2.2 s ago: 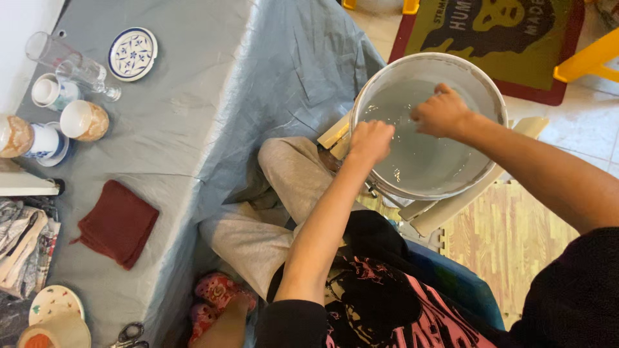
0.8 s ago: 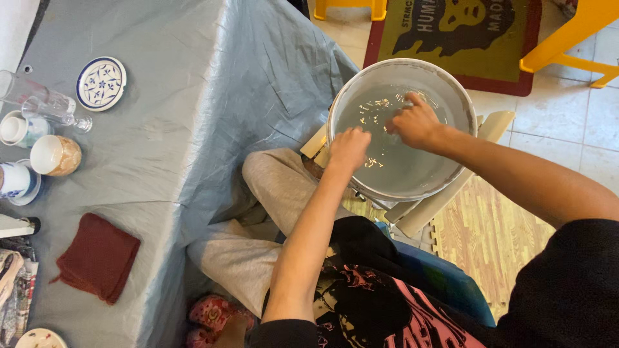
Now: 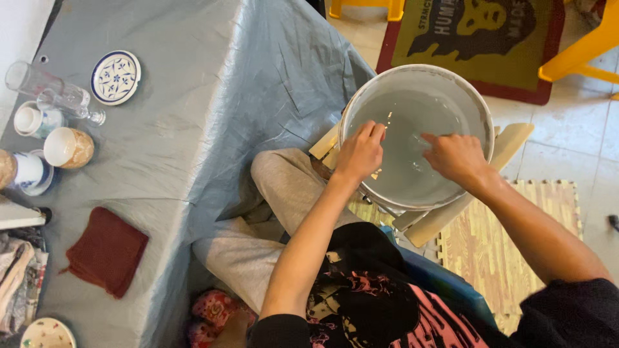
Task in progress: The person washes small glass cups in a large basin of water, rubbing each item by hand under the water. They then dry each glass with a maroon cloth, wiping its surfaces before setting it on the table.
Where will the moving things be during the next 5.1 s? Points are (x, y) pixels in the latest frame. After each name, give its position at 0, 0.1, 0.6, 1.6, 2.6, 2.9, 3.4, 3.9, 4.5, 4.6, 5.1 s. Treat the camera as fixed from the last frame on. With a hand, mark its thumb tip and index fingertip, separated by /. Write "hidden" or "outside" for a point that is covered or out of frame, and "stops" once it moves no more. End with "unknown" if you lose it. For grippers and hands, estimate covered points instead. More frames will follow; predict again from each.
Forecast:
small clear stemmed glass: (422, 144) (418, 133) (423, 138) (428, 117) (136, 259) (164, 244) (150, 245) (73, 169) (123, 190) (121, 197) (120, 227)
maroon cloth: (106, 251) (106, 251) (106, 251) (106, 251) (106, 251) (106, 251) (81, 280) (98, 213) (165, 222) (165, 225) (193, 209)
left hand: (378, 144)/(379, 136) (379, 146)/(381, 140) (375, 158)/(385, 151) (371, 141)/(372, 126) (150, 272)/(147, 281) (116, 275)/(107, 286) (103, 261)/(89, 262) (82, 240)/(75, 228) (155, 224)/(136, 211) (154, 227)/(142, 216) (130, 250)/(132, 234)
right hand: (422, 149)/(421, 124) (416, 143)/(419, 121) (415, 146)/(423, 119) (415, 120)/(419, 90) (130, 268)/(116, 237) (154, 246)/(140, 229) (155, 236)/(108, 230) (98, 196)/(73, 179) (138, 203)/(107, 182) (150, 210)/(106, 176) (213, 166)/(207, 177)

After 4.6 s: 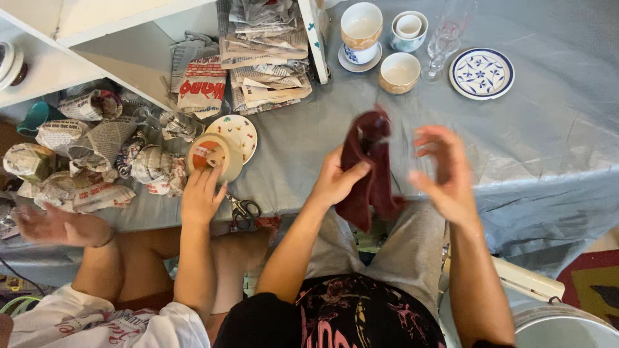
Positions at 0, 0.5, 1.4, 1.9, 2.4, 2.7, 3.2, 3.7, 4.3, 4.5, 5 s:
small clear stemmed glass: (380, 128) (350, 134) (388, 192) (369, 192) (387, 212) (385, 207) (382, 188) (379, 203) (375, 193) (383, 203) (385, 207)
maroon cloth: (368, 169) (388, 183) (380, 203) (366, 200) (382, 212) (382, 214) (374, 196) (372, 202) (361, 195) (357, 191) (364, 194)
left hand: (367, 164)/(369, 148) (335, 150)/(346, 143) (388, 213)/(381, 179) (351, 184)/(374, 186) (373, 216)/(379, 198) (361, 207)/(378, 196) (325, 174)/(363, 172) (363, 178)/(372, 188) (360, 167)/(350, 170) (362, 180)/(352, 177) (331, 154)/(342, 166)
right hand: (404, 176)/(420, 133) (442, 189)/(420, 180) (401, 207)/(407, 183) (374, 231)/(374, 213) (409, 212)/(401, 182) (389, 219)/(395, 199) (428, 206)/(419, 185) (396, 203)/(400, 185) (374, 213)/(377, 197) (370, 227)/(372, 206) (373, 211)/(379, 206)

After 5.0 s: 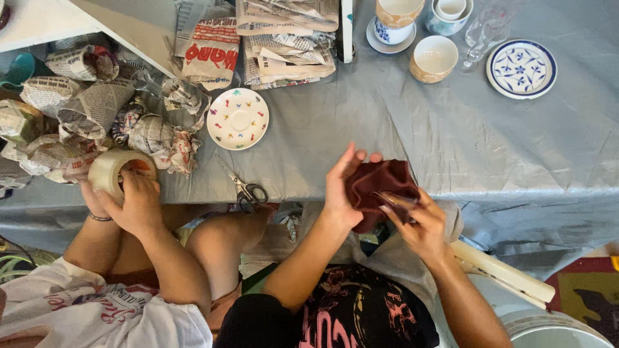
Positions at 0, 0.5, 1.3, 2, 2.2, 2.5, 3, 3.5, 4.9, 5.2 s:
small clear stemmed glass: (399, 204) (405, 195) (410, 207) (405, 211) (411, 207) (409, 207) (391, 187) (386, 180) (398, 209) (389, 201)
maroon cloth: (380, 189) (388, 188) (397, 192) (395, 198) (397, 200) (390, 219) (390, 200) (386, 198) (379, 200) (384, 217)
left hand: (349, 144)/(361, 158) (369, 159)/(380, 171) (382, 194)/(384, 183) (381, 186)/(386, 177) (386, 198)/(394, 181) (386, 221)/(397, 188) (380, 172)/(397, 159) (398, 186)/(395, 171) (377, 179)/(382, 167) (366, 186)/(395, 188)
right hand: (385, 207)/(393, 203) (400, 208)/(397, 191) (411, 218)/(400, 202) (406, 224)/(396, 217) (416, 220)/(419, 213) (403, 216)/(418, 208) (396, 233)/(411, 196) (368, 238)/(396, 189) (390, 219)/(404, 207) (375, 212)/(401, 173)

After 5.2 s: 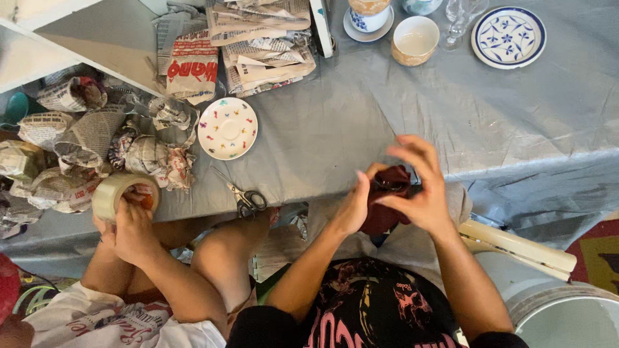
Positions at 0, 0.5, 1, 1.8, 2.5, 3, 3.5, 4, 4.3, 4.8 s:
small clear stemmed glass: (389, 183) (394, 180) (382, 168) (385, 174) (405, 185) (411, 153) (396, 170) (396, 158) (400, 171) (387, 181)
maroon cloth: (387, 200) (391, 191) (383, 175) (391, 177) (385, 171) (349, 160) (365, 169) (369, 178) (377, 184) (365, 192)
left hand: (364, 170)/(395, 170) (391, 187)/(376, 184) (380, 181)/(377, 154) (361, 169)/(372, 158) (363, 170)/(379, 156) (307, 162)/(316, 140) (359, 167)/(344, 142) (376, 198)/(377, 179) (392, 205)/(390, 178) (363, 198)/(356, 183)
right hand: (377, 195)/(397, 152) (392, 186)/(406, 154) (382, 205)/(388, 181) (385, 194)/(389, 179) (391, 185)/(403, 166) (424, 149)/(410, 145) (408, 171)/(384, 156) (392, 167)/(376, 152) (397, 183)/(378, 167) (384, 209)/(385, 169)

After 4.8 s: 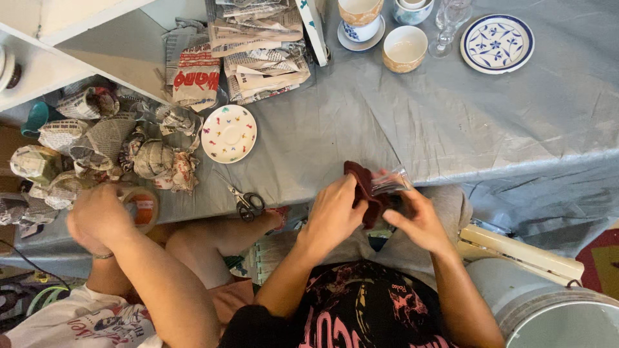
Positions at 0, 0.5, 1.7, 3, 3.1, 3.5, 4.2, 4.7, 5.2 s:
small clear stemmed glass: (389, 183) hidden (357, 173) (368, 180) (375, 184) (390, 196) (393, 200) (409, 180) (464, 85)
maroon cloth: (367, 193) (385, 227) (368, 198) (380, 185) (376, 180) (377, 175) (375, 174) (385, 183) (383, 177)
left hand: (365, 199)/(357, 184) (376, 231)/(380, 207) (363, 192)/(372, 193) (369, 183)/(369, 170) (372, 178)/(369, 164) (380, 188)/(380, 178) (369, 169)/(364, 149) (372, 179)/(371, 174) (400, 200)/(395, 190)
right hand: (385, 210)/(387, 171) (396, 232)/(384, 198) (384, 205)/(401, 193) (384, 217)/(398, 194) (382, 219)/(397, 200) (391, 224)/(401, 204) (389, 226)/(403, 216) (396, 206)/(405, 182) (442, 91)/(464, 71)

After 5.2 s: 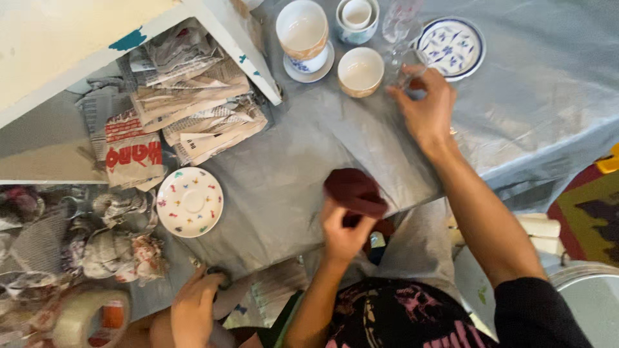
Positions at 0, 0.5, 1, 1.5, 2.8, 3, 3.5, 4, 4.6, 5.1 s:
small clear stemmed glass: (410, 83) (379, 99) stops
maroon cloth: (355, 194) (342, 254) (339, 251) (348, 230) (348, 195) stops
left hand: (378, 213)/(370, 203) (360, 268)/(353, 253) (356, 279)/(350, 265) (318, 236)/(309, 228) (525, 322)/(555, 334) (522, 310)/(533, 314) (467, 279)/(476, 275) (477, 288)/(491, 281) (483, 292)/(494, 285) (484, 292)/(496, 284)
right hand: (389, 91)/(405, 67) (336, 200)/(332, 166) (327, 213)/(321, 172) (376, 230)/(367, 225) (538, 333)/(534, 317) (502, 319)/(499, 303) (480, 300)/(478, 291) (471, 299)/(469, 291) (464, 304)/(463, 298) (451, 312)/(449, 307)

